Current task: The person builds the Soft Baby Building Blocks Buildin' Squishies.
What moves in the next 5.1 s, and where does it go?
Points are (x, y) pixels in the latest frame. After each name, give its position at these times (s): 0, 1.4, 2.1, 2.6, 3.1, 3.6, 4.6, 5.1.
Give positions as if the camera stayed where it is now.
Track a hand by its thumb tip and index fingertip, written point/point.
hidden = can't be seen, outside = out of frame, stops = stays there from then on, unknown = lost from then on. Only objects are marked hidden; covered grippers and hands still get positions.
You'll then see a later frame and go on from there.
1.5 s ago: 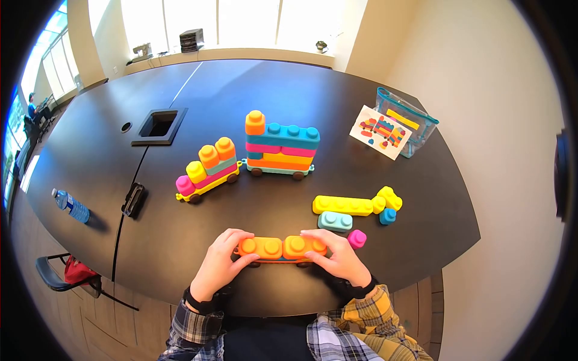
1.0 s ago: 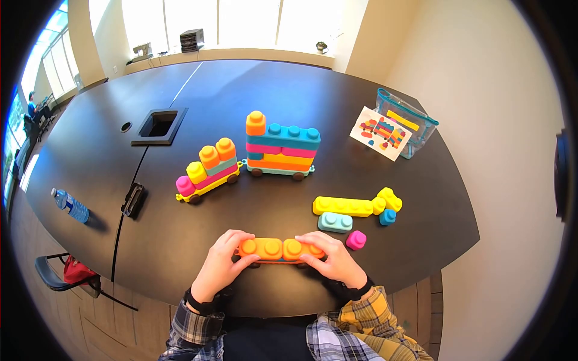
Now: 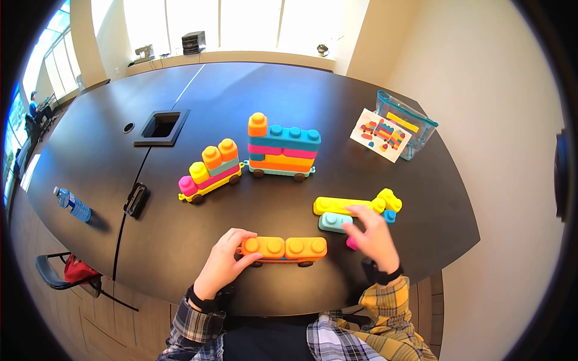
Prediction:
orange two-stud block: (305, 247) (308, 247) (296, 247) (295, 249) (309, 248) (312, 248) (319, 249) (318, 247)
yellow two-stud block: (390, 199) (281, 234) (264, 243) stops
yellow single-stud block: (378, 205) (378, 205) (378, 205) (378, 205) (378, 205) (382, 202) (302, 245) (301, 245)
right hand: (343, 223)/(348, 207) (293, 241)/(296, 221) (275, 249)/(274, 230) (274, 251)/(273, 233) (368, 204)/(375, 191) (379, 205)/(384, 192) (304, 256)/(299, 231) (356, 215)/(358, 200)

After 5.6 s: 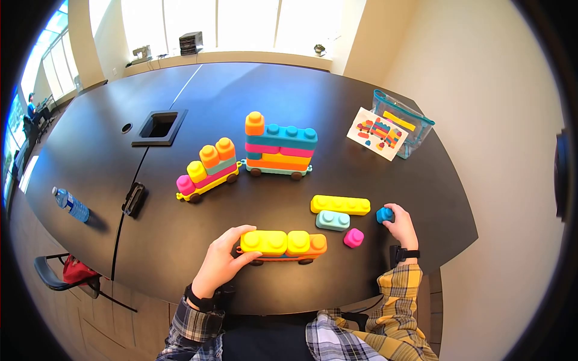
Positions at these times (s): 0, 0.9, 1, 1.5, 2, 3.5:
orange two-stud block: (315, 245) (305, 253) (305, 254) (305, 255) (306, 254) (301, 254)
yellow single-stud block: (298, 241) (298, 241) (298, 241) (299, 242) (299, 242) (296, 254)
blue single-stud block: (385, 215) (321, 240) (320, 241) (321, 240) (322, 241) (316, 254)
long yellow four-stud block: (340, 205) (340, 205) (340, 205) (340, 205) (341, 201) (287, 237)
left hand: (258, 252)/(252, 226) (259, 251)/(252, 225) (259, 252)/(252, 226) (259, 252)/(252, 226) (259, 251)/(252, 226) (250, 243)/(249, 221)
right hand: (383, 220)/(387, 205) (316, 253)/(318, 228) (317, 253)/(317, 228) (348, 215)/(354, 195) (363, 204)/(367, 194) (320, 241)/(323, 223)

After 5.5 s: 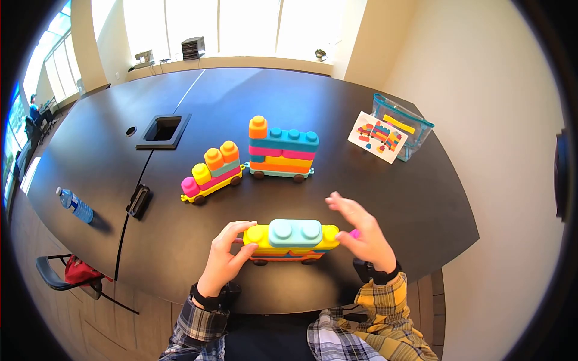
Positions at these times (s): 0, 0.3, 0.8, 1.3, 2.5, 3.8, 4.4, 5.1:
orange toy wagon with stacked blocks: (283, 258) (282, 259) (282, 258) (282, 258) (344, 202) (342, 198) stops
yellow two-stud block: (270, 251) (269, 251) (270, 251) (269, 250) (342, 176) (338, 172) stops
yellow single-stud block: (300, 252) (299, 251) (300, 251) (299, 251) (358, 191) stops
blue single-stud block: (319, 252) (319, 252) (319, 251) (318, 251) (370, 201) stops
long yellow four-stud block: (291, 244) (292, 245) (291, 246) (290, 245) (356, 179) stops
light blue two-stud block: (295, 233) (295, 233) (294, 233) (293, 233) (363, 166) stops
pink single-stud block: (355, 235) (355, 238) (345, 229) (333, 232) (385, 182) stops
left hand: (256, 242)/(254, 221) (256, 242)/(254, 221) (256, 242)/(253, 221) (255, 242)/(253, 221) (333, 164)/(344, 147) (117, 259)/(127, 264) (78, 259)/(87, 260) (141, 208)/(128, 198)
right hand: (329, 235)/(328, 200) (352, 243)/(355, 223) (348, 239)/(347, 211) (336, 244)/(327, 216) (363, 208)/(369, 194) (422, 252)/(409, 261) (455, 254)/(439, 260) (437, 248)/(428, 252)

